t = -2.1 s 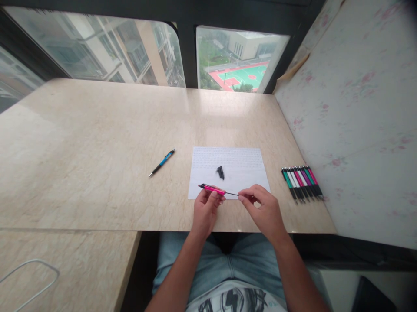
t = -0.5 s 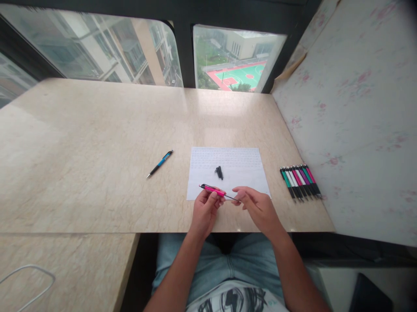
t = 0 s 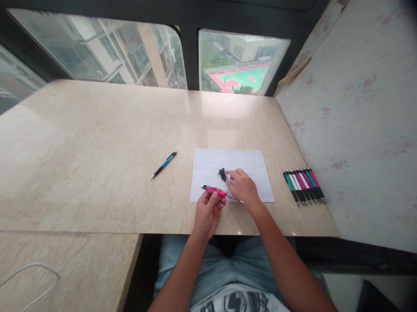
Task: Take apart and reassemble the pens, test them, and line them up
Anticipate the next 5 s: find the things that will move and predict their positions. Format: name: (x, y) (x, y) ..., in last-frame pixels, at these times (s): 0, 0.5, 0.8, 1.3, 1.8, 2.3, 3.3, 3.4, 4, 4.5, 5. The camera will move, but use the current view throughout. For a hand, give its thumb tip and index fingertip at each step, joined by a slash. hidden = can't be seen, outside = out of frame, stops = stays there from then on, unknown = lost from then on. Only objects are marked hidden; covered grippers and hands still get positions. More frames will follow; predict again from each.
black inner barrel tube: (223, 174) (223, 174) (223, 174) (223, 174) (223, 174) (223, 174) (223, 172) (226, 173) (254, 199) (250, 199) (254, 198)
tiny metal pen spring: hidden (228, 177) (231, 176) (248, 197) (245, 197) (237, 196) hidden hidden hidden hidden hidden
right hand: (229, 180)/(224, 174) (229, 179)/(228, 177) (233, 176)/(231, 179) (253, 200)/(249, 200) (251, 200)/(246, 200) (242, 199)/(237, 198) (224, 180)/(222, 170) (227, 180)/(224, 170) (261, 203)/(255, 200) (257, 204)/(250, 200) (261, 204)/(255, 200)

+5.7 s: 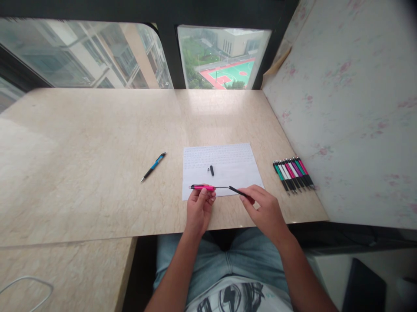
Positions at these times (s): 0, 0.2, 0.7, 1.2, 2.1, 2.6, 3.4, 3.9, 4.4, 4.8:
pink pen body with refill: (205, 187) (205, 188) (209, 189) (210, 190) (209, 190) (209, 190) (208, 189) (210, 190) stops
black inner barrel tube: (238, 192) (239, 192) (228, 194) (228, 194) (227, 194) (226, 193) (225, 193) (227, 194) stops
left hand: (206, 189)/(206, 187) (208, 189)/(208, 187) (212, 191)/(213, 189) (213, 192)/(214, 189) (212, 192)/(213, 190) (212, 192)/(213, 190) (212, 191)/(212, 191) (213, 192)/(214, 190) stops
right hand: (243, 196)/(236, 192) (244, 198)/(239, 194) (236, 197)/(231, 196) (234, 196)/(231, 198) (233, 197)/(229, 196) (234, 195)/(228, 195) (234, 196)/(228, 196) (232, 195)/(231, 197) (231, 197)/(233, 202) (234, 194)/(237, 207)

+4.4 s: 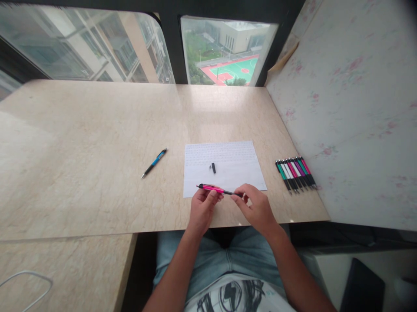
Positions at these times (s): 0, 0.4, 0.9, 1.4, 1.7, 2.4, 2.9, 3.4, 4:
black rubber grip sleeve: (214, 168) (214, 168) (214, 168) (214, 168) (214, 168) (214, 168) (214, 167) (249, 183) (237, 190)
right hand: (234, 195)/(235, 200) (237, 192)/(239, 205) (236, 194)/(234, 199) (237, 193)/(236, 201) (238, 190)/(242, 208) (244, 179)/(235, 187) (216, 173)/(213, 164) (254, 185)/(252, 182) (244, 194)/(239, 192)

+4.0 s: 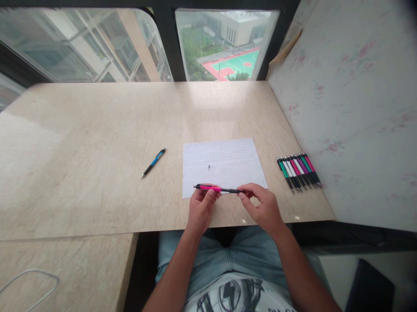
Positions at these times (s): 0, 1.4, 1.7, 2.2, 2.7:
black rubber grip sleeve: (235, 191) (223, 188) stops
small silver pen tip cone: (209, 167) (238, 188) (239, 190) stops

